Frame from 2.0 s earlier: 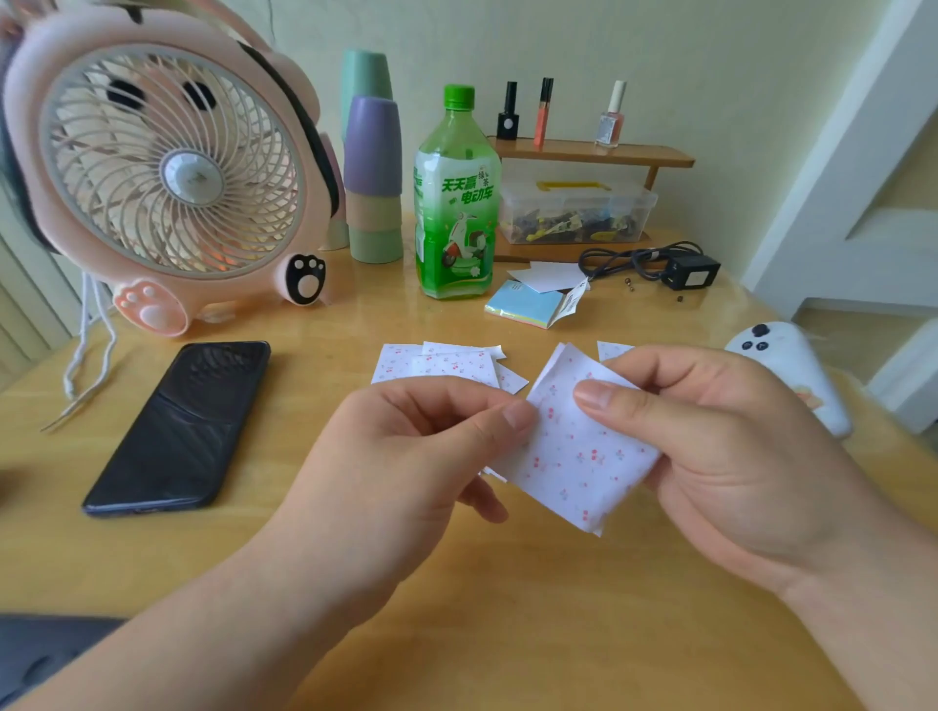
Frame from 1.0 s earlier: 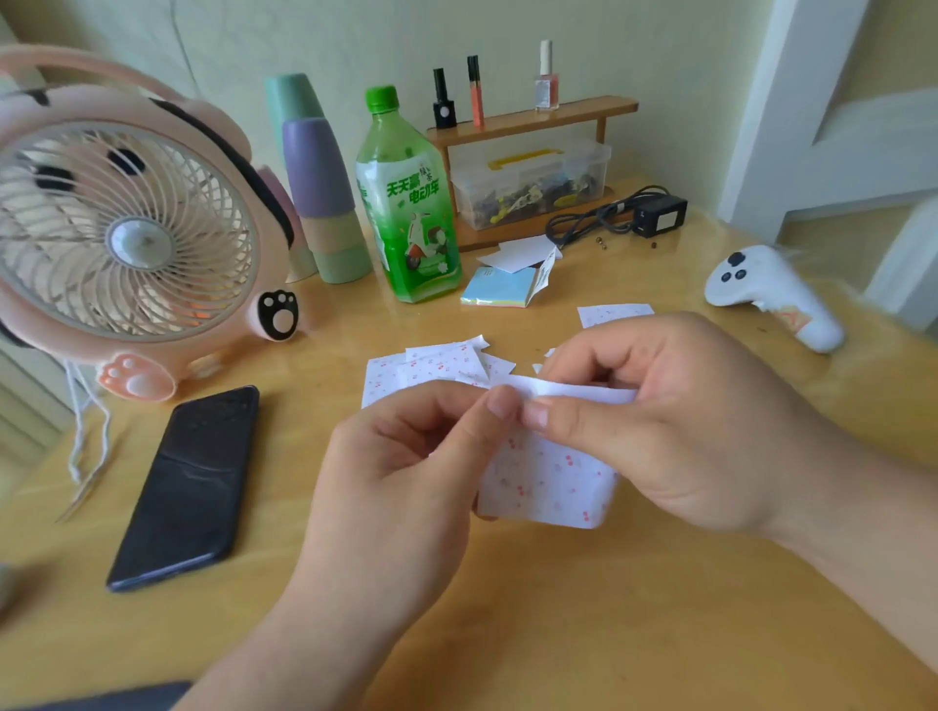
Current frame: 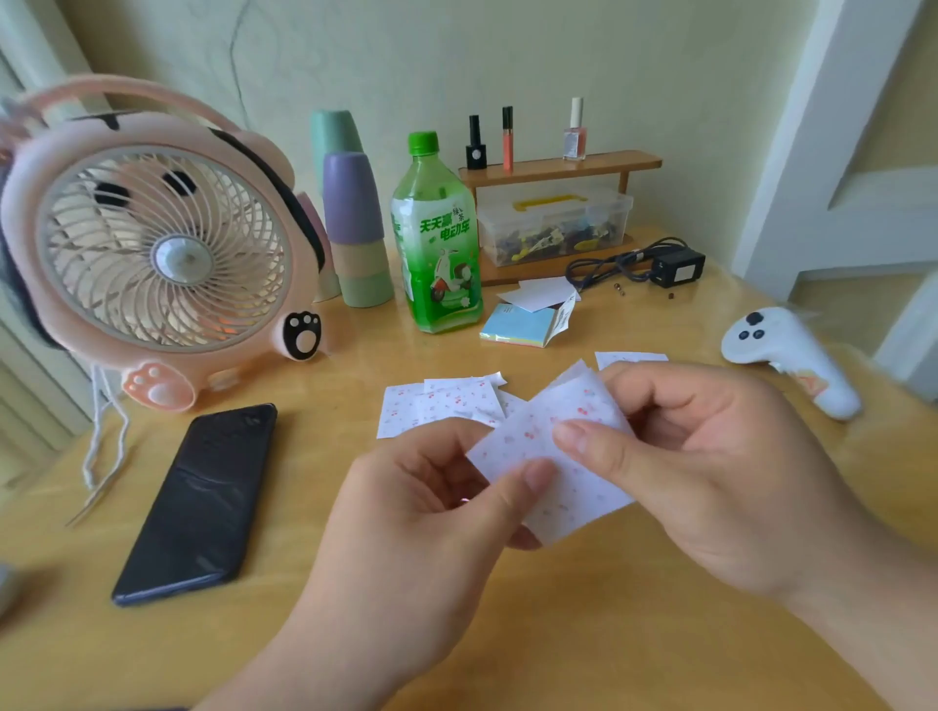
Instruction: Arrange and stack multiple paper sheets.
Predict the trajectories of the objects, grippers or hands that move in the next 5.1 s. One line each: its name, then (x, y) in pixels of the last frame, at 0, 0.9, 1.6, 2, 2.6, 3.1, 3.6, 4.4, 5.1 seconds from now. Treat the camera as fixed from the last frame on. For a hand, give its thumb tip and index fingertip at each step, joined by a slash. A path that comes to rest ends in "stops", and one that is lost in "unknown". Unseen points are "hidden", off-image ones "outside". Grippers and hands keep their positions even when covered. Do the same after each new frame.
cherry-patterned paper sheets stuck together: (554, 454) (561, 517) (565, 555) (553, 518) (557, 511) (566, 516) (568, 499) (606, 542) (535, 511)
left hand: (570, 473)/(551, 471) (545, 459)/(560, 482) (559, 447)/(551, 494) (533, 447)/(524, 467) (559, 541)/(567, 514) (556, 474)/(596, 511) (524, 451)/(557, 501) (583, 492)/(556, 559) (527, 426)/(518, 467)
right hand: (569, 426)/(590, 452) (559, 452)/(563, 482) (550, 478)/(580, 510) (543, 481)/(576, 495) (562, 476)/(592, 471) (570, 463)/(586, 451) (566, 443)/(575, 434) (558, 450)/(592, 382) (569, 470)/(582, 488)

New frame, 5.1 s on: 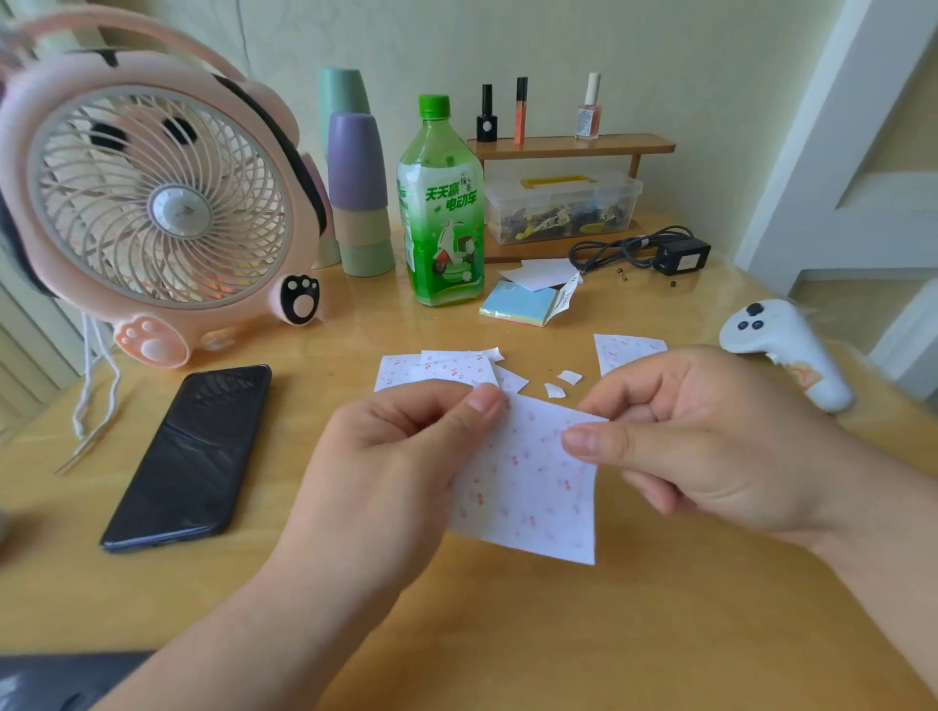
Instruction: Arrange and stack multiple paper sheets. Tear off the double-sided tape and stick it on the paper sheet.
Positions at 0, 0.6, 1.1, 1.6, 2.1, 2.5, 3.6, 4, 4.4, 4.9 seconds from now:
cherry-patterned paper sheets stuck together: (528, 475) (523, 371) (548, 450) (652, 311) (640, 342) stops
cherry-patterned paper sheet with white back: (446, 411) (446, 411) (446, 411) (446, 411) (452, 425) (463, 433) (528, 608) (526, 589) (510, 557) (549, 513)
left hand: (524, 393)/(513, 436) (506, 429)/(437, 410) (546, 463)/(502, 490) (534, 442)/(517, 467) (498, 448)/(435, 373) (466, 452)/(452, 391) (572, 499)/(534, 464) (570, 494)/(537, 504) (513, 476)/(481, 492) (492, 451)/(494, 468)
right hand: (563, 440)/(574, 459) (572, 400)/(589, 358) (592, 440)/(581, 398) (696, 317)/(694, 307) (587, 422)/(602, 438) (549, 469)/(551, 475) (529, 540)/(550, 525) (531, 564)/(570, 539) (578, 516)/(581, 519) (593, 469)/(589, 465)

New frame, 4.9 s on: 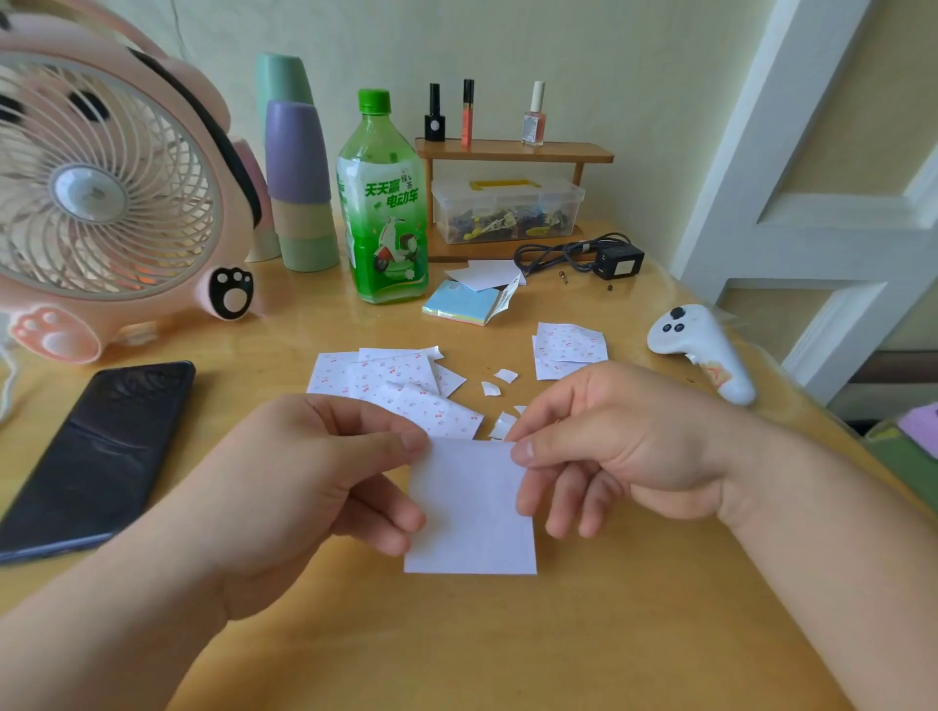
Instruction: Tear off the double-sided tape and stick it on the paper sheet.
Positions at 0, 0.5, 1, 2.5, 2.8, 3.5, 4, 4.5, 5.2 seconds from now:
cherry-patterned paper sheet with white back: (471, 506) (455, 394) (476, 428) (447, 536) stops
white double-sided tape roll: hidden hidden hidden (540, 376) (419, 432) (363, 507) (487, 407) (552, 354) (645, 455)
left hand: (417, 446)/(418, 463) (457, 442)/(447, 450) (450, 467)/(446, 466) (436, 462)/(412, 444) (430, 403)/(434, 369) (418, 377)/(436, 373) (422, 397)/(427, 390) (372, 381)/(379, 376) (378, 369)/(472, 407)
right hand: (515, 462)/(512, 459) (501, 419)/(512, 410) (526, 464)/(516, 455) (561, 391)/(519, 358) (476, 465)/(409, 406) (415, 409)/(399, 449) (425, 414)/(445, 466) (555, 354)/(563, 362) (561, 368)/(589, 375)

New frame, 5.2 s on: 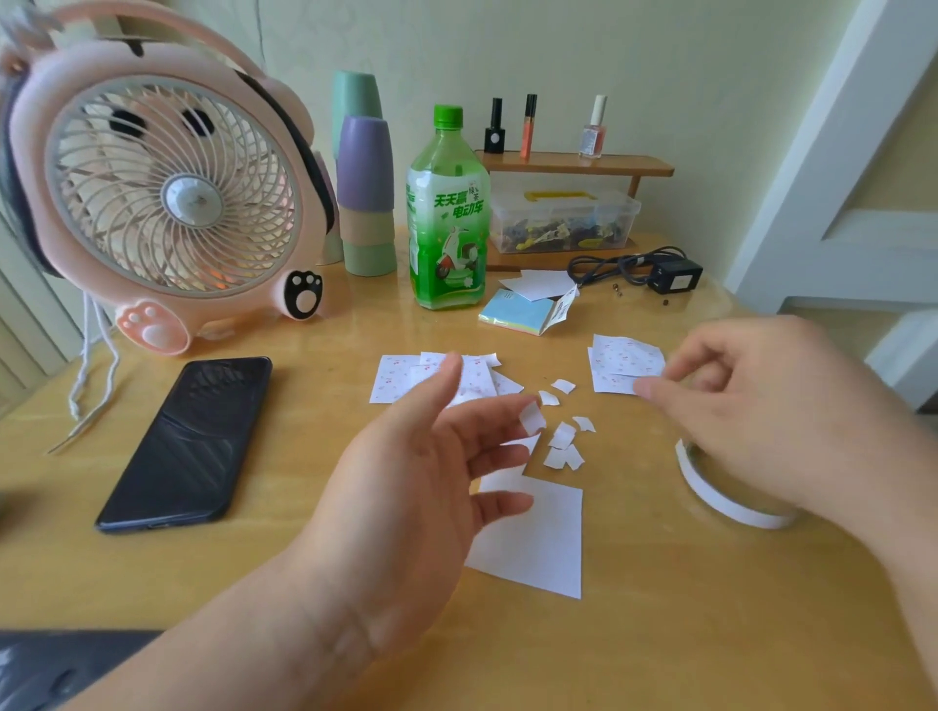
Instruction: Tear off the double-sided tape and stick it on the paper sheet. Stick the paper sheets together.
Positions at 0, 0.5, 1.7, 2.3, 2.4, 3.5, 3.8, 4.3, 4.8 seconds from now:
cherry-patterned paper sheet with white back: (528, 532) (528, 532) (528, 532) (528, 532) (528, 532) (528, 532) (545, 552) (542, 564) (570, 492)
small piece of double-sided tape: (532, 419) (573, 387) (570, 388) (572, 388) (571, 389) hidden hidden hidden hidden
left hand: (464, 375)/(545, 417) (453, 358)/(573, 405) (459, 361)/(566, 403) (458, 380)/(568, 399) (457, 377)/(566, 399) (534, 510)/(531, 426) (529, 512)/(538, 440) (505, 498)/(525, 433) (530, 471)/(506, 405)
right hand: (634, 383)/(662, 391) (559, 406)/(538, 448) (564, 397)/(532, 431) (570, 411)/(548, 429) (568, 413)/(543, 425) (576, 419)/(579, 385) (509, 492)/(493, 429) (519, 504)/(487, 415) (541, 443)/(526, 391)

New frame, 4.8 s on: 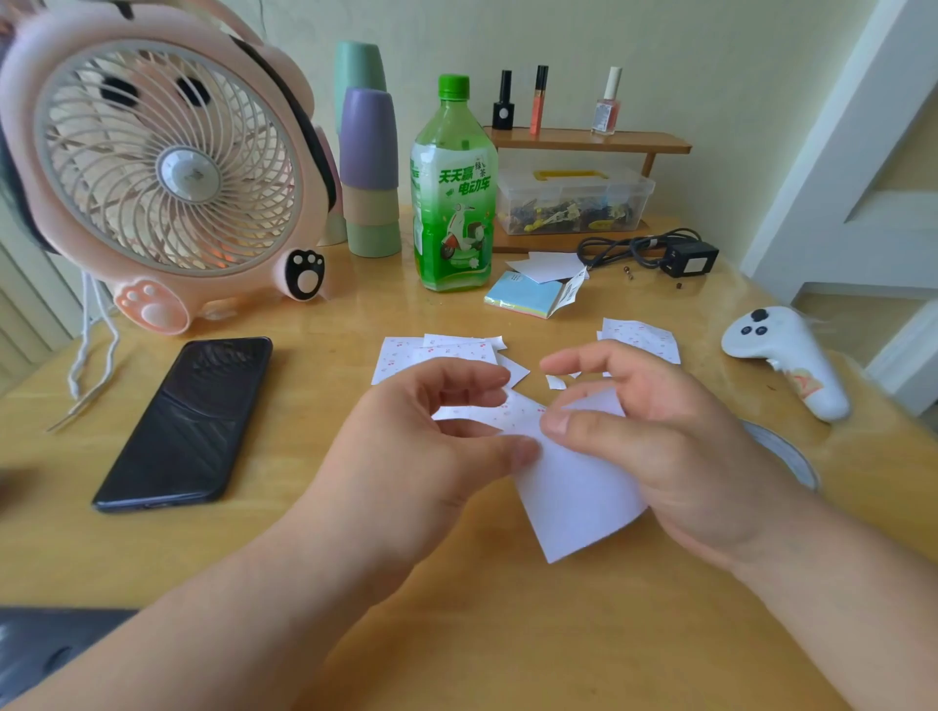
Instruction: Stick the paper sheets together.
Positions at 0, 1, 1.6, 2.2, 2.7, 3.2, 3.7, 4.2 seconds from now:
cherry-patterned paper sheet with white back: (577, 476) (635, 489) (623, 491) (632, 454) (614, 409) (580, 394) (595, 443) hidden
small piece of double-sided tape: hidden hidden (556, 410) (543, 422) (545, 415) (547, 408) (533, 453) (542, 443)
left hand: (536, 454)/(512, 387) (548, 450)/(572, 376) (556, 436)/(577, 394) (543, 428)/(569, 399) (565, 430)/(571, 429) (539, 404)/(530, 409) (538, 463)/(542, 282) (515, 453)/(484, 271)
right hand: (548, 426)/(533, 372) (596, 444)/(603, 443) (577, 438)/(507, 413) (597, 425)/(591, 441) (600, 393)/(618, 427) (574, 414)/(554, 390) (572, 461)/(562, 397) (576, 454)/(580, 474)

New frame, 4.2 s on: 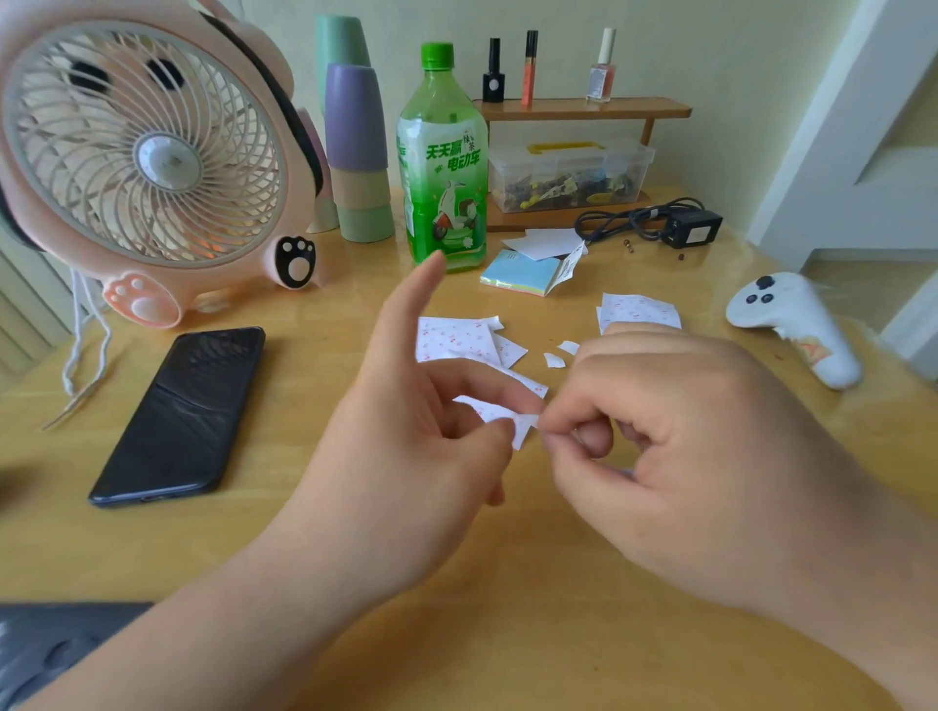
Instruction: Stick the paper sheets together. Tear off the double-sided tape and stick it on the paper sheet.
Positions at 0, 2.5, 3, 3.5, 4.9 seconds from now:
cherry-patterned paper sheet with white back: hidden (527, 482) (570, 570) stops
white double-sided tape roll: hidden (765, 434) (765, 434) (765, 434) (529, 369)
left hand: (508, 432)/(467, 243) (508, 451)/(518, 442) (513, 465)/(517, 441) (487, 343)/(492, 417) (487, 353)/(502, 311)
right hand: (570, 430)/(574, 451) (526, 409)/(500, 334) (564, 479)/(536, 449) (683, 328)/(677, 346) (546, 435)/(527, 285)

